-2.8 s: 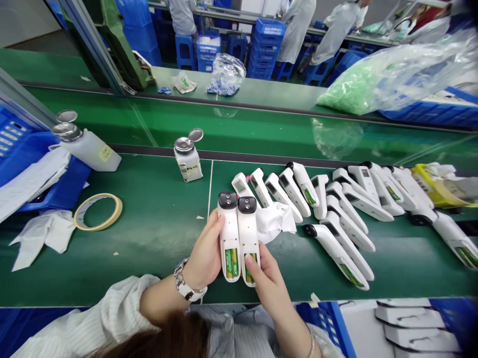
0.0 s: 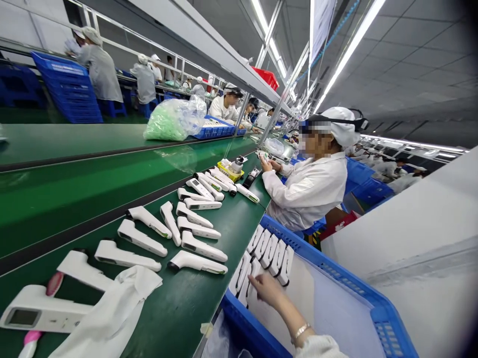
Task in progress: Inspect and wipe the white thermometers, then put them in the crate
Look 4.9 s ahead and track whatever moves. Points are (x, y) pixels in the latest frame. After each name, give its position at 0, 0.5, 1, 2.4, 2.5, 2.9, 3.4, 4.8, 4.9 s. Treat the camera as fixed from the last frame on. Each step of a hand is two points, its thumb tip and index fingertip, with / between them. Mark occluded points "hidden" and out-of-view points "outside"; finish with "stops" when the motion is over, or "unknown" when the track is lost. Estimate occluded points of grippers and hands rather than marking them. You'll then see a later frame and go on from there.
white infrared thermometer: (254, 278) (262, 286) hidden hidden hidden hidden hidden hidden hidden
white infrared thermometer: (197, 263) (176, 283) outside outside outside outside outside outside outside
white infrared thermometer: (203, 248) (185, 265) outside outside outside outside outside outside outside
right hand: (247, 272)/(250, 285) (185, 311)/(187, 289) outside outside outside outside outside outside outside

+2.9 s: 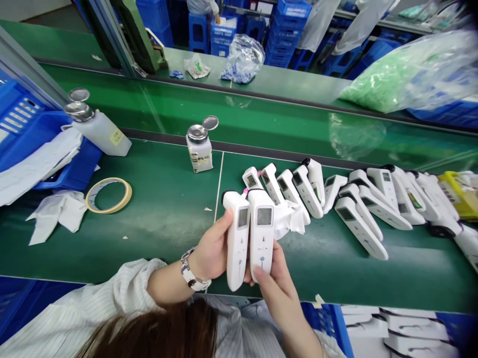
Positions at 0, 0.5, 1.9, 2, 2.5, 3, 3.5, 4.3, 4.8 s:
white infrared thermometer: (238, 241) (244, 236) (248, 257) (249, 257) (245, 250) (242, 246) (245, 251) (237, 249) (239, 243)
white infrared thermometer: (261, 236) (260, 235) (269, 261) (270, 260) (264, 252) (277, 266) (281, 277) (259, 257) (266, 253)
left hand: (234, 209)/(259, 217) (250, 224)/(253, 208) (274, 265)/(272, 227) (274, 262)/(272, 227) (272, 249)/(271, 221) (266, 238)/(265, 223) (271, 248)/(269, 230) (246, 212)/(263, 218) (255, 222)/(259, 212)
right hand: (256, 266)/(263, 235) (257, 275)/(267, 245) (276, 266)/(271, 247) (273, 263)/(270, 241) (278, 253)/(273, 234) (311, 255)/(295, 243) (317, 252)/(295, 235) (282, 235)/(272, 227) (285, 232)/(280, 224)

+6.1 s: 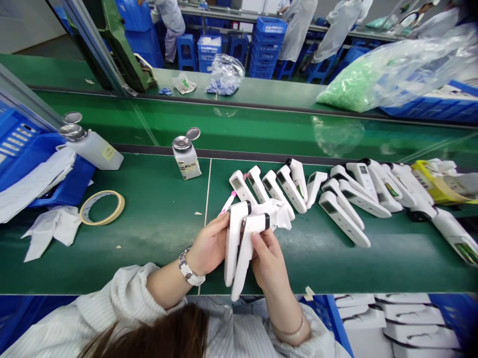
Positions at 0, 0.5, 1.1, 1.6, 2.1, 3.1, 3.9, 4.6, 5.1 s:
left hand: (232, 216)/(241, 211) (232, 214)/(241, 210) (244, 232)/(244, 213) (246, 235)/(243, 214) (247, 235)/(245, 214) (243, 225)/(244, 211) (242, 224)/(245, 212) (243, 229)/(235, 214) (247, 243)/(239, 219)
right hand: (253, 230)/(251, 219) (252, 229)/(250, 218) (254, 233)/(252, 226) (254, 234)/(252, 226) (253, 236)/(252, 224) (251, 231)/(248, 222) (251, 228)/(247, 222) (249, 247)/(240, 238) (254, 266)/(239, 259)

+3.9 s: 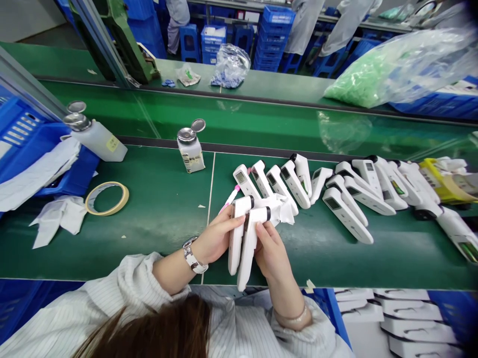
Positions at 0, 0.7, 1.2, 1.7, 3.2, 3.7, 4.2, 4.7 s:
white infrared thermometer: (238, 234) (231, 229) (230, 231) stops
left hand: (248, 217)/(250, 205) (248, 221)/(240, 207) (253, 235)/(244, 211) (252, 235)/(243, 212) (249, 229)/(242, 212) stops
right hand: (256, 220)/(251, 215) (254, 239)/(244, 230) (259, 257)/(244, 250) (255, 260)/(244, 252) (255, 256)/(242, 249) (254, 260)/(240, 247) stops

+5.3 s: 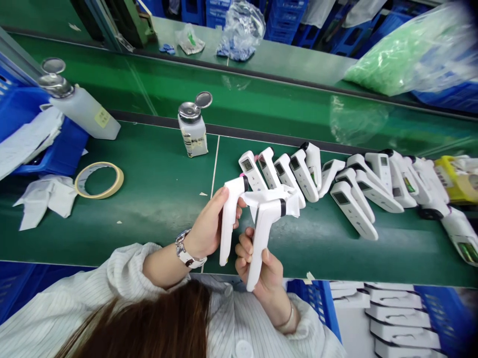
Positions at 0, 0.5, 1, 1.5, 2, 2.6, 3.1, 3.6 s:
white infrared thermometer: (229, 219) (237, 227) (237, 227) (238, 227) (249, 222) (248, 220) (250, 222) (251, 225)
white infrared thermometer: (261, 243) (262, 243) (263, 247) (266, 239) (269, 228) (267, 224) (270, 226) (271, 236)
left hand: (229, 187)/(243, 198) (234, 193)/(249, 208) (234, 193)/(247, 206) (236, 194)/(251, 207) (240, 197)/(252, 187) (246, 200)/(250, 184) (249, 201)/(254, 186) (255, 205)/(262, 199)
right hand: (265, 252)/(249, 232) (267, 249)/(249, 233) (270, 252)/(245, 232) (265, 244)/(256, 231) (268, 236)/(275, 216) (264, 238)/(279, 212) (260, 242)/(281, 211) (261, 242)/(276, 213)

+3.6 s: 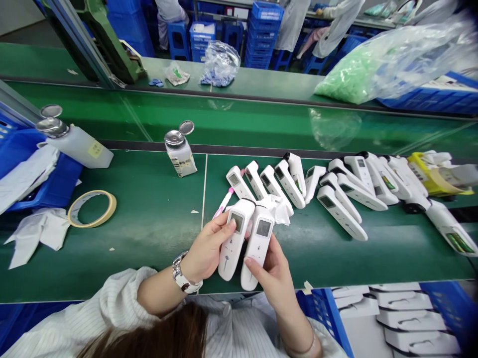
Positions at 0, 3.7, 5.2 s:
white infrared thermometer: (342, 214) (236, 236) (237, 240)
white infrared thermometer: (342, 197) (263, 241) (255, 242)
left hand: (236, 220)/(244, 213) (216, 207)/(245, 210) (227, 210)/(251, 222)
right hand: (247, 255)/(260, 224) (262, 262)/(259, 245) (246, 278)/(252, 239)

